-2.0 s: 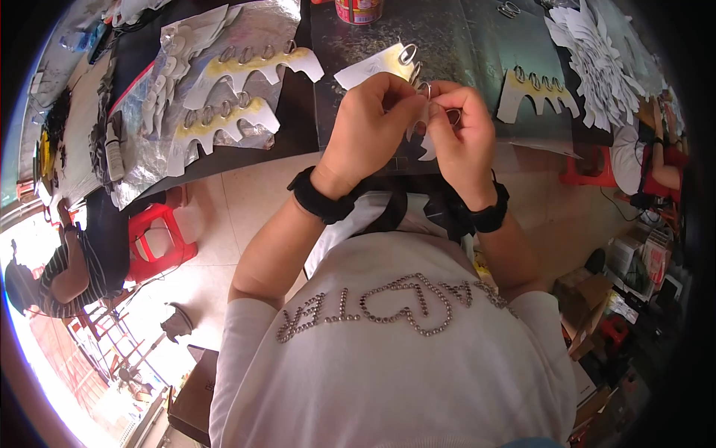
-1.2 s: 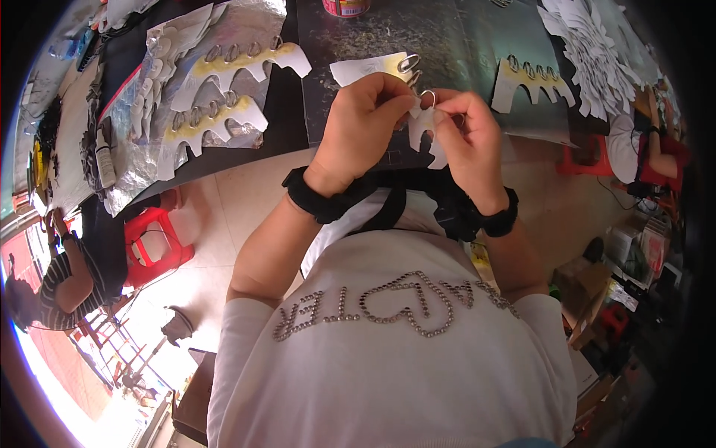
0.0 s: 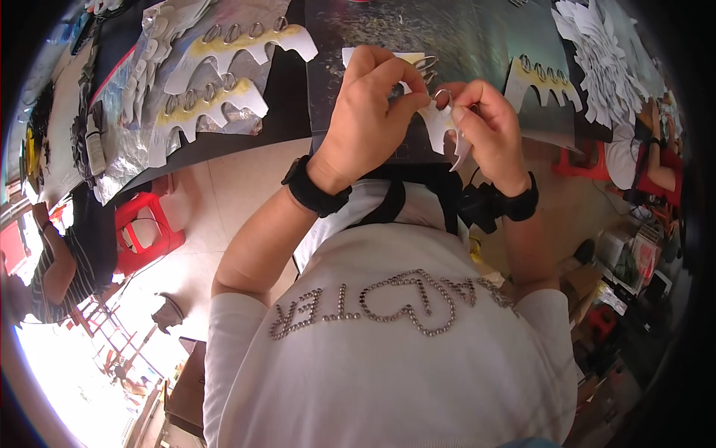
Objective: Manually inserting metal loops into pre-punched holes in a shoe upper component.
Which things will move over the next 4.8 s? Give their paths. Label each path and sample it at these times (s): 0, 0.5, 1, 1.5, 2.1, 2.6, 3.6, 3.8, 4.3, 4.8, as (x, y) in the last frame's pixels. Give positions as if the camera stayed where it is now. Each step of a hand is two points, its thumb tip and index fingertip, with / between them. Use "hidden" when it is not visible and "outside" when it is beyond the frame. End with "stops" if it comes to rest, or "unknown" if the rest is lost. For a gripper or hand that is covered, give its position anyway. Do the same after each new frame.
white scalloped shoe upper piece: (423, 103) (439, 124) (436, 93) (410, 94) (399, 93) (394, 94) (379, 81) stops
oval metal loop: (442, 100) (457, 108) hidden hidden (425, 79) (425, 79) hidden hidden (427, 73) (425, 73)
left hand: (417, 99)/(416, 83) (437, 105)/(478, 50) (414, 65)/(439, 29) (412, 74)/(421, 34) (408, 75)/(411, 12) (408, 74)/(413, 13) (418, 90)/(435, 51) (417, 86)/(432, 58) (420, 83)/(424, 75) (416, 80)/(420, 72)
right hand: (455, 109)/(455, 111) (470, 116)/(469, 117) (445, 82)/(448, 76) (436, 80)/(438, 73) (437, 82)/(423, 80) (435, 83)/(420, 80) (441, 89)/(426, 79) (446, 86)/(433, 74) (443, 95)/(440, 81) (439, 90)/(436, 84)

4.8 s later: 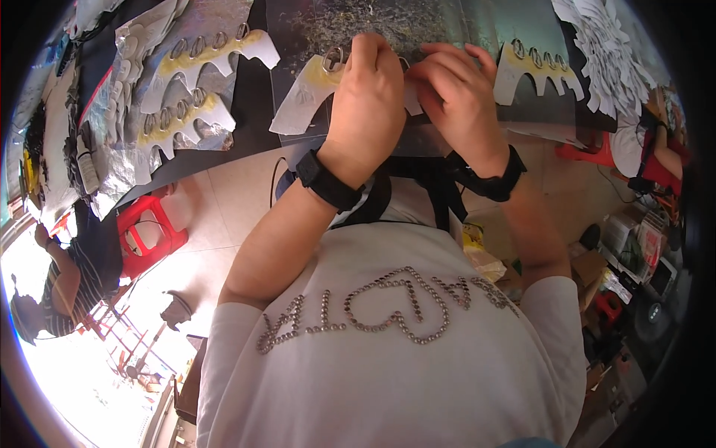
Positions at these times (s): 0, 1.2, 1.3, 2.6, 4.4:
left hand: (393, 75)/(396, 66) (386, 90)/(393, 81) (385, 89)/(394, 78) (412, 132)/(410, 94) (418, 160)/(408, 105)
right hand: (420, 84)/(415, 77) (419, 84)/(418, 85) (419, 83)/(419, 84) (427, 106)/(421, 100) (433, 107)/(423, 100)

